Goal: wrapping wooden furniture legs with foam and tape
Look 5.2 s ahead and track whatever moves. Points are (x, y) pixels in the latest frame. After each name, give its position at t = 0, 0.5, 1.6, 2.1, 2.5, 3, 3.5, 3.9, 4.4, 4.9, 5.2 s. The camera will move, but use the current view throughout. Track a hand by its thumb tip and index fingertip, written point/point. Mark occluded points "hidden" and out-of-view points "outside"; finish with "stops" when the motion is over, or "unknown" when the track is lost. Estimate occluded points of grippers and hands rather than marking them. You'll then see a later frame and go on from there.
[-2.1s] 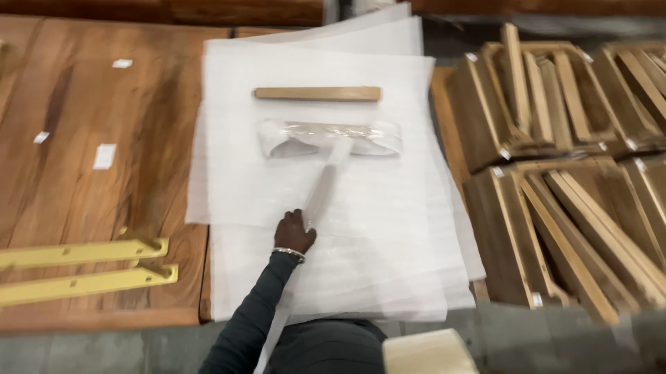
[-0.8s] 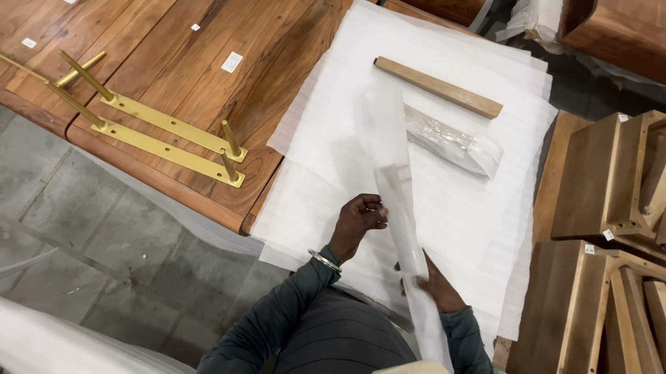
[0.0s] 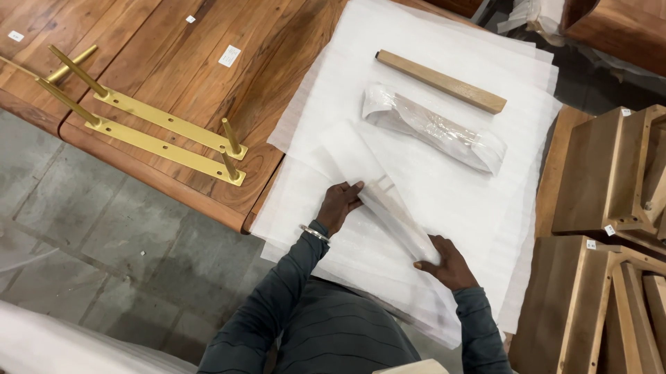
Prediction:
foam-wrapped wooden leg (slim bundle): (395, 218) (394, 227) (414, 244) (412, 253) (419, 220) (404, 236) (399, 231) (398, 234) (399, 234) (398, 230) (406, 233)
roll of clear packing tape: (411, 369) (411, 369) (411, 369) (411, 369) (404, 308) (396, 244) (401, 237) (399, 236) (397, 234) (447, 291) (451, 286)
left hand: (358, 185)/(359, 194) (359, 188)/(357, 202) (367, 199)/(367, 183) (383, 226)/(374, 188) (390, 204)/(390, 169) (355, 216)/(374, 192) (349, 207)/(362, 169) (358, 213)/(352, 175) (365, 222)/(371, 181) (368, 231)/(374, 184) (389, 255)/(398, 209)
right hand: (415, 264)/(429, 237) (366, 180)/(376, 168) (369, 210)/(386, 181) (422, 294)/(439, 270) unknown

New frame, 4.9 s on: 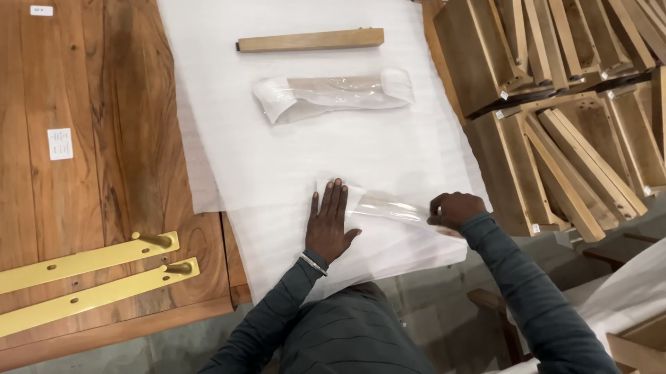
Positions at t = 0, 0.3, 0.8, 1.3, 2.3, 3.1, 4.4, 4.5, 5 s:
foam-wrapped wooden leg (slim bundle): (390, 211) (397, 206) (389, 205) (389, 200) (389, 199) (407, 206) (417, 206) (411, 201) (403, 202)
roll of clear packing tape: (450, 223) (445, 214) (444, 208) (434, 191) (432, 189) (440, 194) (452, 218) (450, 215) (446, 211)
left hand: (365, 229)/(342, 188) (394, 234)/(374, 192) (431, 212)/(421, 193) (424, 189)/(413, 192) (423, 189)/(418, 181) (448, 219)/(441, 205) (472, 227)/(470, 205) (466, 223)/(462, 199) (457, 206)/(457, 193)
right hand: (421, 225)/(425, 219) (428, 210)/(432, 209) (452, 187)/(447, 178) (448, 215)/(447, 204) (440, 203)/(440, 194) (456, 183)/(446, 177) (444, 210)/(443, 198) (446, 211)/(446, 202) (449, 214)/(446, 206)

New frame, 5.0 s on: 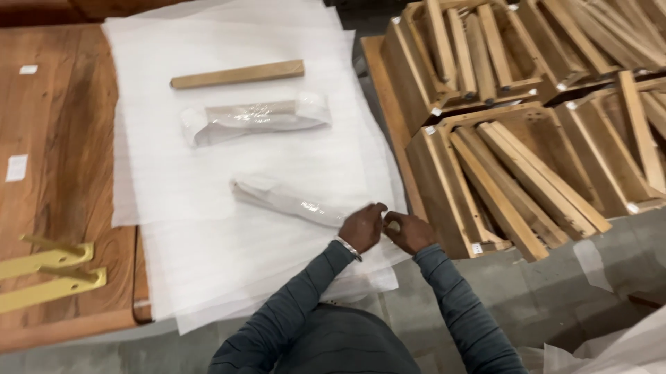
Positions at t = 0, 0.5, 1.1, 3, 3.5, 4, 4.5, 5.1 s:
foam-wrapped wooden leg (slim bundle): (304, 206) (305, 206) (307, 206) (300, 196) (259, 160) stops
foam-wrapped wooden leg (wide bundle): (256, 116) (256, 116) (256, 116) (256, 116) (256, 116) (253, 121) (239, 110) (239, 110)
wooden leg with black tip and two bolts: (238, 75) (238, 75) (238, 75) (238, 75) (238, 75) (238, 75) (237, 99) (224, 84)
roll of clear packing tape: (401, 231) (404, 236) (402, 245) (381, 339) stops
left hand: (379, 217)/(380, 204) (387, 228)/(385, 219) (391, 224)/(389, 224) (289, 194)/(297, 184) (285, 213)/(275, 186) (262, 223)/(270, 209) (268, 240)/(274, 222) (269, 238)/(274, 220)

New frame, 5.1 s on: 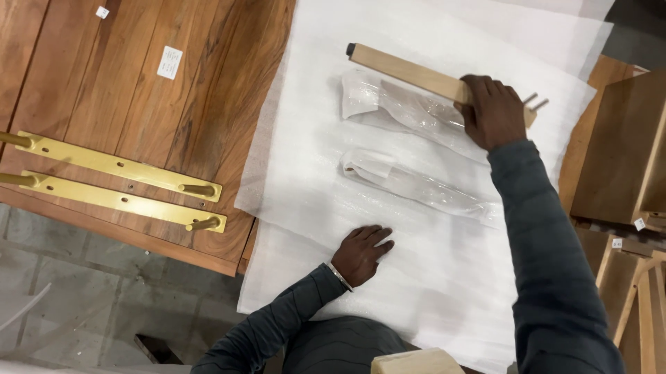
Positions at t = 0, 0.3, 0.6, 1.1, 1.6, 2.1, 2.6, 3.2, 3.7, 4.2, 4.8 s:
foam-wrapped wooden leg (slim bundle): (425, 189) (425, 189) (425, 189) (427, 160) (431, 149) stops
wooden leg with black tip and two bolts: (441, 84) (426, 151) (416, 203) (434, 148) (398, 214) (388, 226) (427, 187) (463, 231) (374, 223) (380, 226) (384, 218)
white foam sheet: (411, 135) (411, 135) (411, 135) (411, 135) (411, 135) (411, 135) (411, 168) (401, 163) (402, 169) stops
left hand: (376, 258)/(390, 244) (367, 259)/(388, 245) (366, 260)/(390, 246) (364, 256)/(389, 245) (360, 249)/(379, 233) (350, 240)/(357, 231) (351, 238)/(358, 230) (353, 240)/(357, 235) (355, 240)/(360, 234) (361, 240)/(361, 232) (373, 204)/(369, 203)
right hand: (457, 110)/(464, 85) (430, 188)/(447, 149) (421, 222)/(426, 189) (445, 167)/(444, 141) (392, 225)/(402, 198) (389, 236)/(391, 214) (408, 228)/(418, 209) (427, 226)/(438, 209) (375, 229)/(370, 209) (378, 233)/(376, 207) (397, 232)/(404, 213)

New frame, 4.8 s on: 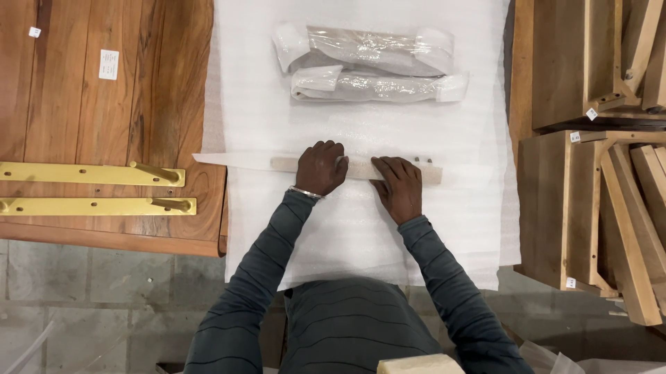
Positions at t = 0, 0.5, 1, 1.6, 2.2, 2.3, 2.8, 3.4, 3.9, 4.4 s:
foam-wrapped wooden leg (slim bundle): (379, 86) (379, 86) (379, 86) (377, 84) (377, 60) (377, 58) (380, 74) stops
foam-wrapped wooden leg (wide bundle): (364, 50) (364, 50) (364, 50) (364, 50) (363, 21) (364, 20) (372, 28) stops
wooden leg with black tip and two bolts: (357, 169) (359, 168) (365, 150) (359, 147) (366, 150) stops
white foam sheet: (359, 114) (355, 109) (361, 99) (353, 83) (347, 72) (347, 71) (356, 74) (345, 71) (336, 71) (332, 69)
left hand: (343, 158)/(338, 158) (347, 180)/(343, 157) (354, 160)/(347, 140) (346, 155)/(325, 138) (342, 156)/(323, 143) (337, 149)/(320, 134) (233, 119)/(204, 114) (231, 124)/(205, 107) (218, 115)/(203, 110) (210, 114)/(206, 111)
right hand: (373, 180)/(374, 159) (374, 178)/(377, 156) (381, 154)/(383, 142) (376, 123)/(380, 95) (356, 78)/(355, 43) (351, 80)/(353, 41) (258, 105)/(249, 90) (234, 99)/(196, 95) (224, 99)/(210, 95) (216, 107)/(210, 102)

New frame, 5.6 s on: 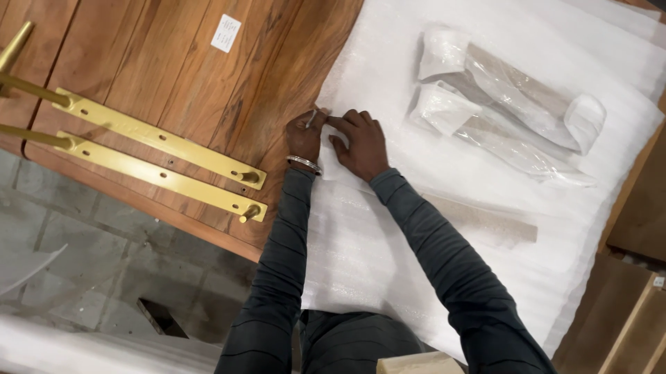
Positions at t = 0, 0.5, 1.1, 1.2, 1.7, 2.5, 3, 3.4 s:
white foam sheet: (473, 135) (477, 141) (489, 149) (489, 149) (494, 151) (496, 154) (484, 157) (487, 169)
left hand: (324, 109)/(326, 117) (324, 110)/(324, 122) (336, 117)/(321, 101) (365, 129)/(361, 106) (393, 160)/(388, 152) (430, 151)/(421, 154) (429, 152)/(420, 153) (436, 141)/(428, 151)
right hand: (333, 140)/(328, 121) (360, 157)/(369, 144) (430, 175)/(428, 164) (433, 171)/(429, 162) (435, 183)/(433, 173) (440, 182)/(431, 172) (555, 216)/(539, 205) (462, 217)/(458, 196)

